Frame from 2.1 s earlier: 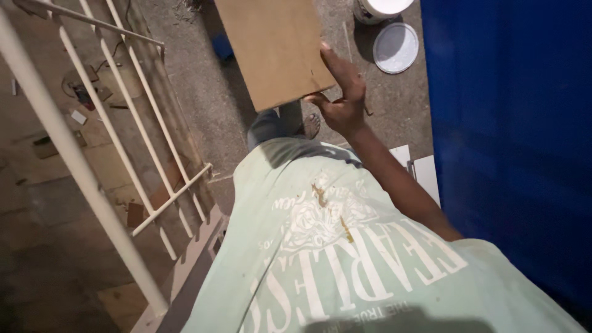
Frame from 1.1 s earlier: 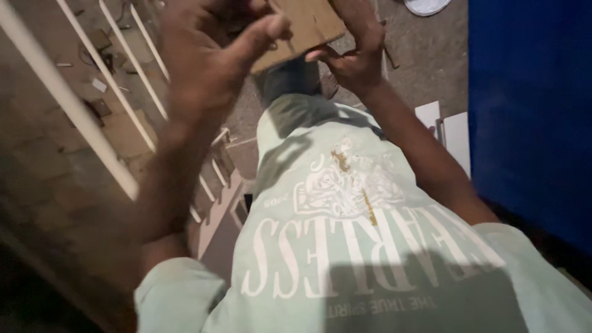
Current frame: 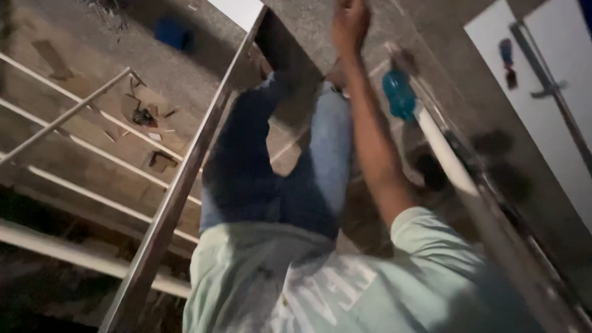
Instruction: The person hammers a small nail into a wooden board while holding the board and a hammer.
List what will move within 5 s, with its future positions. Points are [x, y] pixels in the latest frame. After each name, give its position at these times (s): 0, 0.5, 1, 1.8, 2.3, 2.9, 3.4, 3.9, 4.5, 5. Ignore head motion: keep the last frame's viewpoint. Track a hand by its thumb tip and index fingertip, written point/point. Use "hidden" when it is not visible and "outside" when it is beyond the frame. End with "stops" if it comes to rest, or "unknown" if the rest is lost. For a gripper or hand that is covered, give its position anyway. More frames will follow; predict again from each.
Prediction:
long brown wooden board: hidden hidden hidden outside [191, 263] [199, 241] [59, 268] [38, 270] [213, 261] [203, 262]
wooden-handled hammer: hidden hidden outside [246, 222] [228, 256] [224, 273] [223, 272] [235, 274] [229, 300] [232, 298]
left hand: [156, 236]/[142, 242] [203, 151]/[192, 154] [185, 171]/[173, 173] [135, 297]/[119, 303] [152, 288]/[139, 295] [166, 233]/[176, 242] [154, 322]/[143, 320] [151, 329]/[146, 316] [181, 250]/[198, 252] [165, 254]/[178, 252]

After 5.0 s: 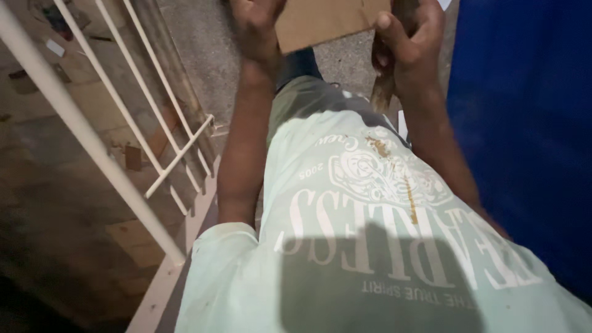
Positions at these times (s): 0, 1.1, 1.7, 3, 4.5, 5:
long brown wooden board: [328, 19] outside outside [343, 12] outside outside
wooden-handled hammer: [398, 32] [408, 1] outside [416, 38] [450, 0] [432, 20]
left hand: outside/[277, 8] outside outside outside outside outside
right hand: [383, 19]/[386, 13] [370, 27]/outside [380, 33]/outside [409, 11]/[410, 16] [386, 12]/outside [385, 3]/outside

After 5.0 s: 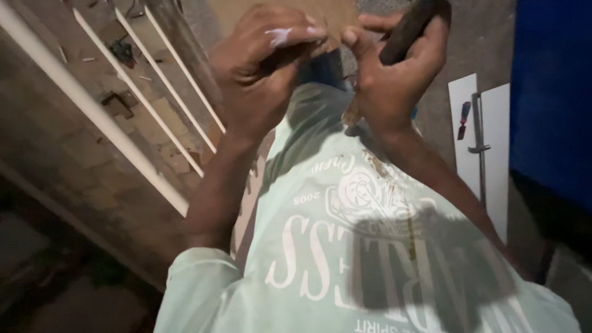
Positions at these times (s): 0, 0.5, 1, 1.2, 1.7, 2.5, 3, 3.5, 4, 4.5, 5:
long brown wooden board: [310, 11] [336, 36] [334, 41] [333, 39] [336, 37] [332, 44] [326, 36] [314, 27] [307, 25] [338, 42] [321, 32]
wooden-handled hammer: [402, 39] [397, 46] [397, 49] [395, 48] [396, 43] [396, 46] [483, 82] [466, 76] [404, 80] [559, 161] [402, 100]
left hand: [315, 43]/[314, 34] [312, 42]/[310, 31] [318, 44]/[311, 37] [315, 46]/[313, 38] [317, 48]/[314, 44] [316, 55]/[313, 51] [320, 55]/[317, 51] [325, 59]/[320, 54] [324, 53]/[317, 48] [319, 49]/[310, 47] [324, 54]/[319, 50]
right hand: [347, 30]/[395, 13] [346, 36]/[385, 21] [343, 40]/[378, 25] [340, 42]/[378, 20] [343, 45]/[378, 23] [346, 48]/[381, 24] [447, 60]/[458, 27] [448, 130]/[470, 67] [425, 159]/[442, 105] outside/[550, 137] [434, 161]/[425, 112]

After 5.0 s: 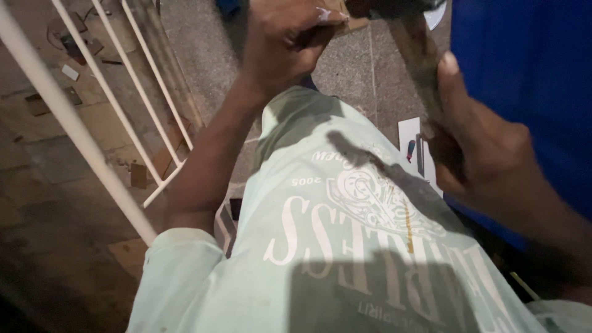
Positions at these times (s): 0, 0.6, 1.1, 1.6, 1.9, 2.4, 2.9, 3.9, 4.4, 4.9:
long brown wooden board: [340, 7] outside outside outside [353, 5] [351, 6] outside outside [341, 4] [316, 4]
wooden-handled hammer: [421, 65] [407, 67] [455, 42] [550, 73] [485, 49] [498, 53] [409, 70] [504, 83] [488, 50] [462, 39]
small metal nail: hidden hidden [342, 27] [344, 30] [346, 29] [348, 27] [349, 28] [351, 31] [362, 31] [362, 31]
left hand: [338, 31]/[337, 24] [340, 30]/[339, 23] [340, 34]/[339, 24] [340, 35]/[339, 28] [337, 34]/[346, 9] [344, 29]/[345, 23] [347, 28]/[347, 23] [349, 30]/[346, 27] outside [305, 18]/outside
right hand: [434, 133]/[454, 63] [438, 147]/[439, 73] [469, 135]/[504, 64] [483, 133]/[540, 83] [470, 117]/[511, 58] [475, 116]/[528, 46] [436, 139]/[444, 80] [476, 141]/[510, 93] [473, 116]/[517, 62] [409, 45]/[465, 2]

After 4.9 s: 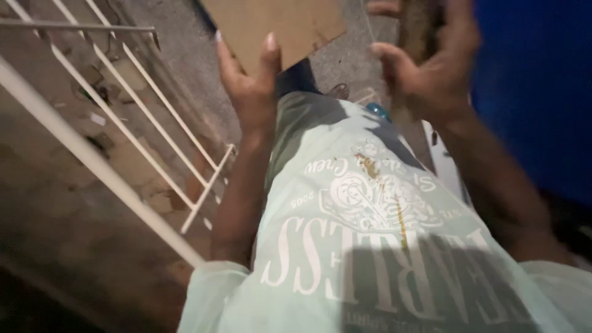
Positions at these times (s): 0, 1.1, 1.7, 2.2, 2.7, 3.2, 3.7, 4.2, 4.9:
long brown wooden board: [278, 26] outside outside outside [270, 40] [275, 43] [252, 1] [250, 13] outside
wooden-handled hammer: [418, 32] outside [382, 8] [380, 10] [368, 43] [366, 38] [377, 29] [376, 34] outside
left hand: [269, 43]/[237, 19] [249, 59]/[230, 34] [252, 64]/[223, 38] [252, 68]/[220, 37] [254, 64]/[228, 41] [254, 59]/[240, 42] [243, 50]/[242, 36] [241, 53]/[232, 38] [244, 61]/[233, 44]
right hand: [369, 48]/outside [351, 38]/outside [348, 43]/outside [348, 39]/outside [343, 51]/[363, 28] [337, 46]/[366, 15] [337, 72]/[369, 19] [338, 66]/[363, 26] [323, 51]/[364, 1]

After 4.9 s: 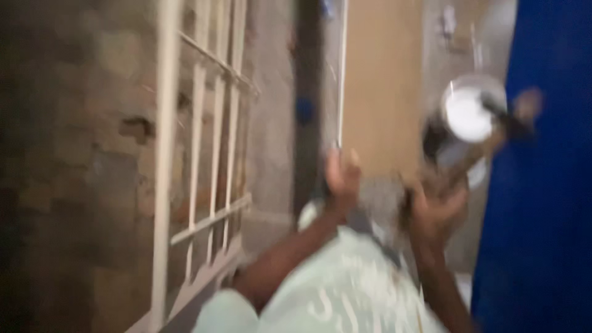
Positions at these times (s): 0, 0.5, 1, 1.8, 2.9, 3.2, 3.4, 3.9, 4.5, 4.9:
long brown wooden board: [381, 83] [373, 38] [376, 61] [375, 156] [376, 153] [371, 149] [366, 152] [364, 143] [365, 150] [367, 140]
wooden-handled hammer: [472, 157] [454, 170] [451, 160] [535, 235] [480, 201] [497, 205] [453, 183] [430, 170] [425, 174] [475, 214]
left hand: [355, 158]/[348, 142] [356, 162]/[348, 150] [356, 154]/[355, 154] [352, 152]/[353, 146] [353, 151]/[354, 146] [351, 151]/[352, 146] [341, 152]/[348, 145] [346, 159]/[346, 145] [350, 162]/[347, 154] [352, 153]/[352, 142]
right hand: [409, 180]/[451, 165] [403, 186]/[432, 174] [404, 180]/[428, 172] [463, 246]/[494, 216] [483, 260]/[469, 207] [464, 220]/[511, 189] [422, 189]/[458, 160] [400, 181]/[452, 154] [401, 182]/[433, 157] [453, 227]/[479, 193]

